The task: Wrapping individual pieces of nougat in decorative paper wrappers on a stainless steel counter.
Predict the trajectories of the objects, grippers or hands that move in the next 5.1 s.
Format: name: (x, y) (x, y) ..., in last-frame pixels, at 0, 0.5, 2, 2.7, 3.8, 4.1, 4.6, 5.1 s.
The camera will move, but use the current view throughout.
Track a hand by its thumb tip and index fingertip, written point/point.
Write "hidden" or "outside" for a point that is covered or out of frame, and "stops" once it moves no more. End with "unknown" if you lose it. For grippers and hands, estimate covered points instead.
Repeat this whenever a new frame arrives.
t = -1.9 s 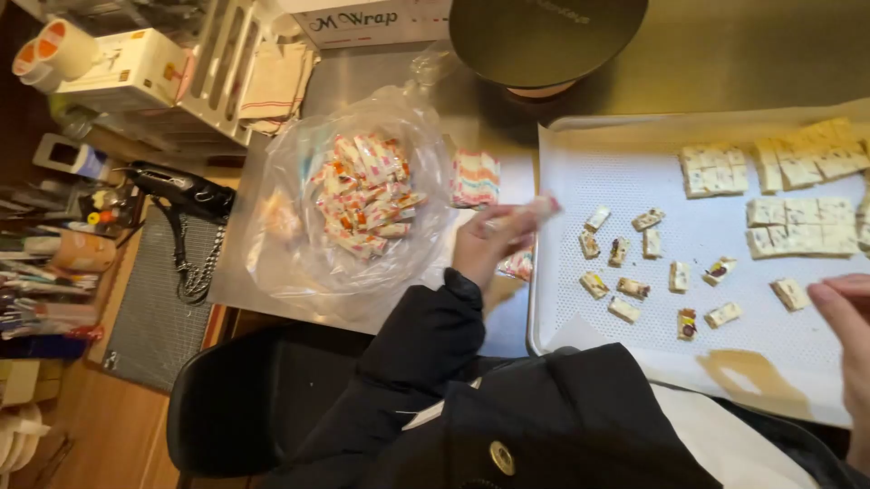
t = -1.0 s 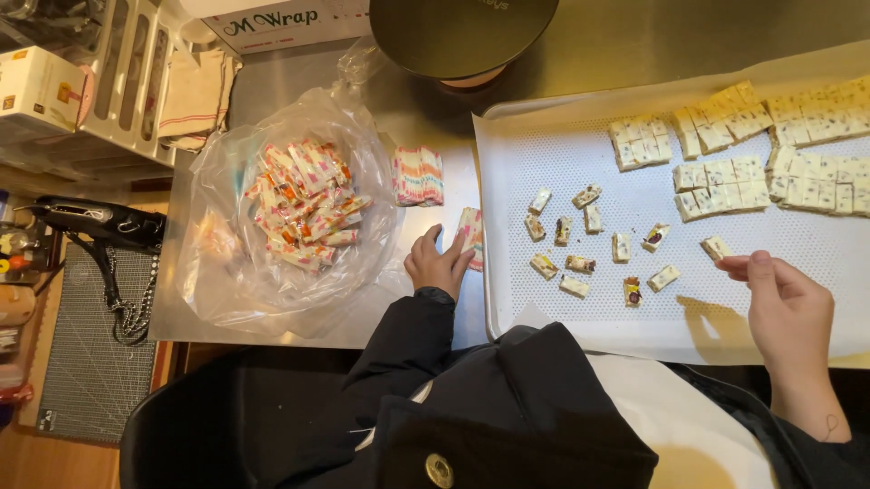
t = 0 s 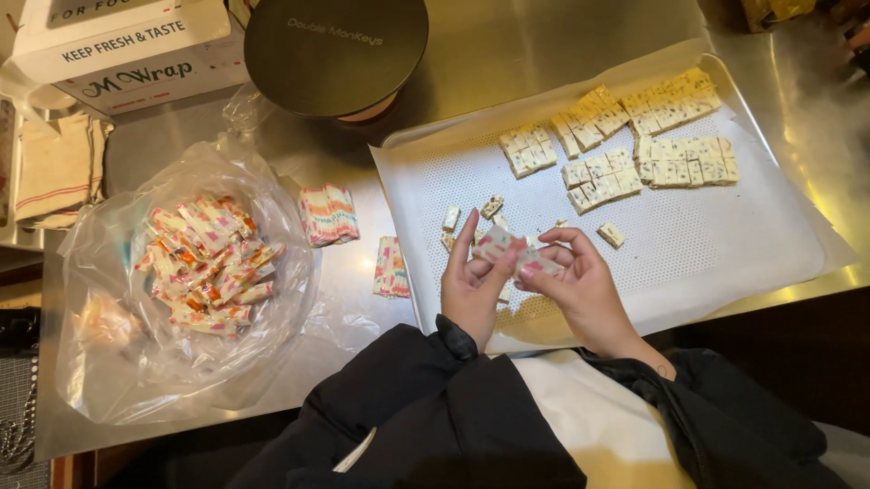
pink patterned candy wrapper: (517, 254) (509, 267) (524, 284) (514, 278) (527, 285) stops
small white nougat piece: (612, 235) (612, 235) (612, 235) (587, 236) (562, 279) (565, 279) (565, 274) (557, 271)
left hand: (515, 255)/(470, 206) (517, 277)/(496, 223) (508, 289)/(508, 288) (507, 286)/(508, 278) (512, 287)/(514, 284) (513, 289)/(513, 286) (515, 288)/(513, 284) (524, 289)/(519, 286)
right hand: (521, 273)/(540, 239) (527, 282)/(516, 245) (534, 309)/(522, 299) (589, 250)/(599, 227) (578, 287)/(566, 270) (578, 284)/(566, 269) (585, 276)/(571, 265) (562, 281)/(551, 247)

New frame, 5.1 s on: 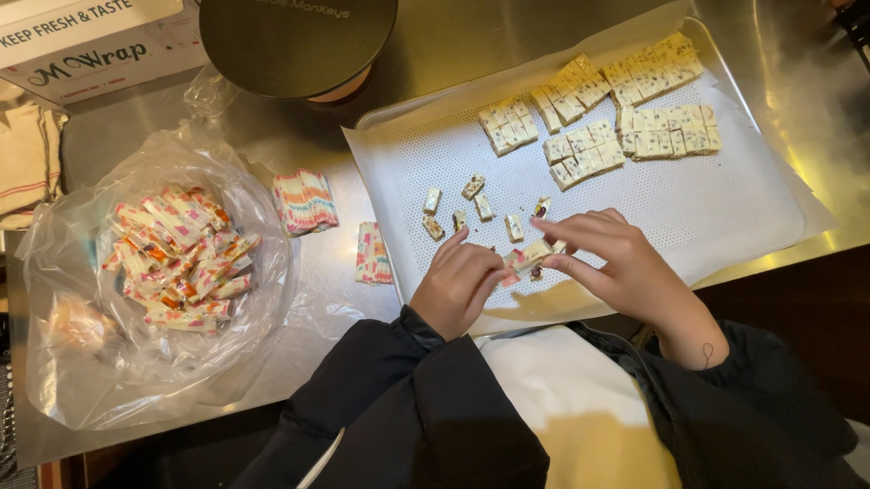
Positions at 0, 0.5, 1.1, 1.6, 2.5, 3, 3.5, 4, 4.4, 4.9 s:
pink patterned candy wrapper: (514, 264) (512, 284) (519, 254) (522, 248) (527, 259) (485, 229) (482, 226) (490, 235) (484, 233) (480, 235)
small white nougat piece: (538, 253) (532, 258) (533, 235) hidden hidden hidden hidden hidden hidden hidden
left hand: (506, 272)/(501, 269) (517, 271)/(491, 272) (527, 240)/(489, 254) (531, 248)/(535, 240) (530, 267)/(540, 247) (493, 228)/(487, 209) (503, 230)/(493, 214) (477, 222)/(486, 205) (481, 224)/(484, 208) (488, 226)/(485, 211)
right hand: (544, 262)/(532, 227) (544, 265)/(541, 240) (528, 265)/(542, 221) (529, 264)/(542, 231) (536, 269)/(544, 267) (514, 255)/(514, 255) (515, 262)/(500, 263) (532, 257)/(518, 259) (511, 280)/(496, 250) (502, 285)/(496, 281)

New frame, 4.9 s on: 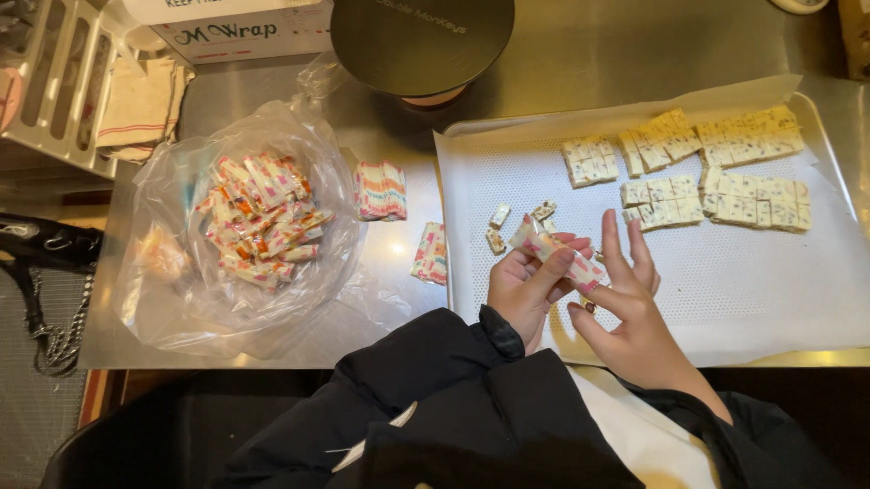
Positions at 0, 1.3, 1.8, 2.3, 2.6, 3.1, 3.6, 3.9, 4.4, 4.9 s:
pink patterned candy wrapper: (431, 251) (486, 239) (590, 268) (566, 265) (577, 268) (597, 275) (593, 278) (584, 268) (567, 268) (575, 282)
small white nougat piece: (623, 287) (623, 287) (623, 287) (623, 287) (623, 287) (623, 287) (623, 287) (621, 285) (618, 282) (631, 265)
left hand: (572, 247)/(567, 234) (478, 266)/(477, 237) (589, 295)/(581, 253) (574, 268)/(558, 228) (569, 280)/(567, 231) (575, 281)/(583, 266) (573, 280)/(570, 281) (556, 275)/(558, 274) (552, 276)/(552, 274) (564, 288)/(564, 285)
right hand: (570, 308)/(564, 303) (613, 267)/(609, 248) (610, 255)/(628, 233) (590, 271)/(602, 228) (602, 279)/(583, 253) (588, 296)/(580, 286) (585, 296)/(575, 289) (609, 285)/(600, 274) (618, 292)/(622, 276) (652, 275)/(638, 259)

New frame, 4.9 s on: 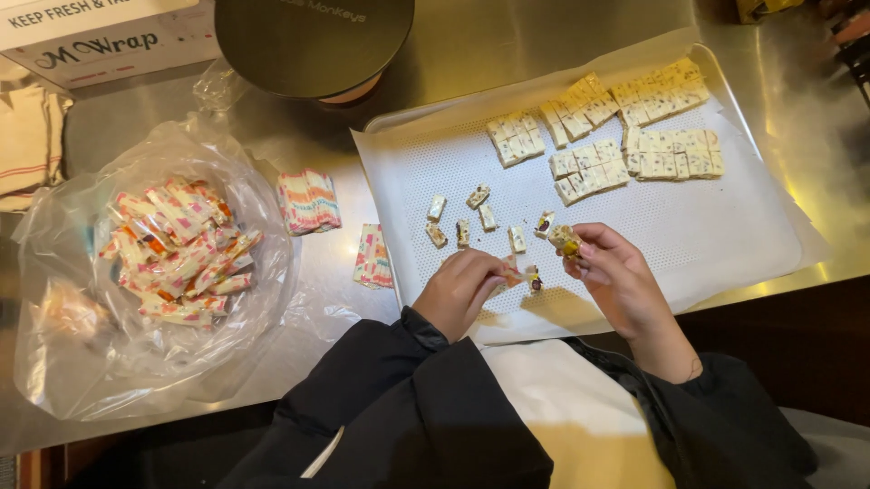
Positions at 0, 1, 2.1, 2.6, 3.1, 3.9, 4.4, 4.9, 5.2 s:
pink patterned candy wrapper: (508, 273) (510, 270) (517, 273) (519, 259) (513, 268) (511, 274) (513, 272) (520, 278) (520, 279)
small white nougat piece: (564, 242) (542, 257) (538, 263) (531, 250) (526, 257) (525, 272) stops
left hand: (502, 277)/(502, 274) (498, 276)/(496, 275) (522, 282)/(502, 264) (516, 273)/(508, 249) (525, 285)/(513, 258) (524, 286)/(518, 256) (528, 284)/(520, 256) (531, 285)/(528, 274) (529, 287)/(525, 273)
right hand: (585, 249)/(571, 234) (552, 272)/(546, 254) (550, 279)/(548, 225) (537, 265)/(540, 241) (533, 265)/(535, 249) (523, 293)/(527, 270) (526, 295)/(524, 268) (529, 296)/(534, 262) (529, 293)/(533, 271)

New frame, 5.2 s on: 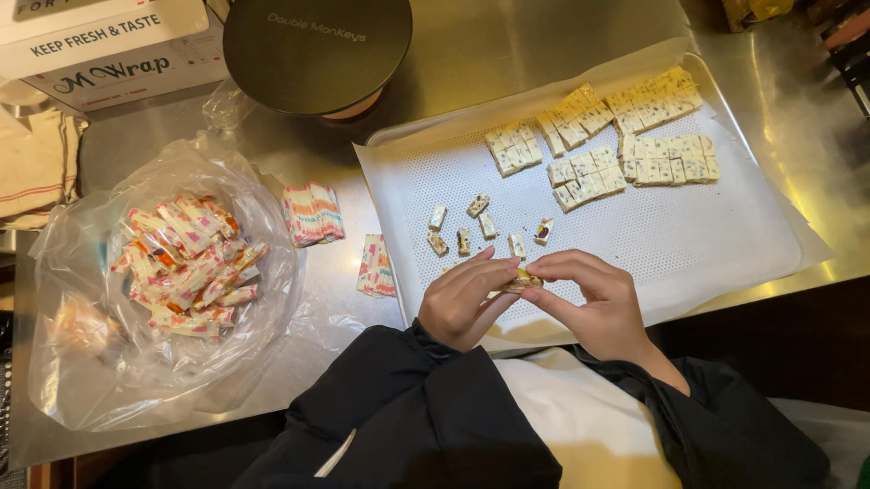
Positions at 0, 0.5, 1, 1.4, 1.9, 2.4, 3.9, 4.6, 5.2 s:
pink patterned candy wrapper: (515, 281) (519, 285) (519, 287) (506, 282) (510, 283) (510, 287) (535, 279) (512, 283) (127, 238)
left hand: (524, 289)/(519, 275) (530, 290)/(523, 275) (532, 292)/(527, 281) (523, 284)/(513, 273) (530, 288)/(518, 268) (531, 292)/(524, 270) (536, 295)/(521, 269) (528, 296)/(511, 270) (141, 223)/(146, 240)
right hand: (525, 294)/(527, 273) (531, 300)/(530, 274) (528, 297)/(534, 280) (531, 309)/(523, 269) (539, 298)/(532, 278) (532, 298)/(528, 283) (549, 281)/(544, 290) (540, 284)/(530, 289) (582, 230)/(588, 234)

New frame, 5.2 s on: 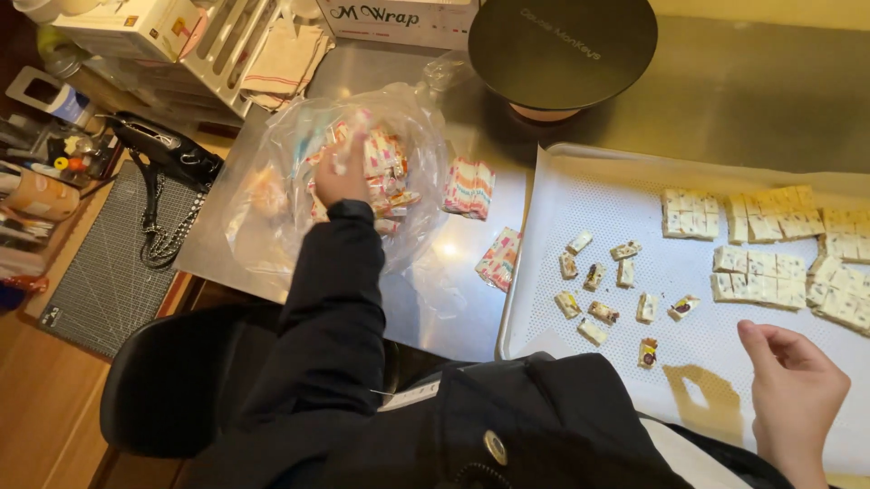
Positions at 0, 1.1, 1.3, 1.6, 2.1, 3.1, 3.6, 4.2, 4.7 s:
pink patterned candy wrapper: (349, 140) (331, 138) stops
pink patterned candy wrapper: (500, 257) (501, 246) (502, 243) (627, 334) (657, 319) (652, 341) (664, 326) (660, 336) (646, 345)
left hand: (360, 134)/(352, 149) (488, 260)/(491, 246) (494, 246)/(497, 231) (634, 350)/(663, 343) (657, 325)/(663, 327) (646, 337)/(631, 337) (655, 331)/(652, 322) (647, 337)/(644, 330) (622, 342)/(621, 339)
right hand: (746, 323)/(750, 331) (726, 331)/(738, 317) (720, 334)/(724, 321) (644, 346)/(664, 298) (655, 342)/(668, 330) (652, 350)/(653, 340) (662, 344)/(650, 330) (657, 348)/(648, 338) (642, 362)/(637, 352)

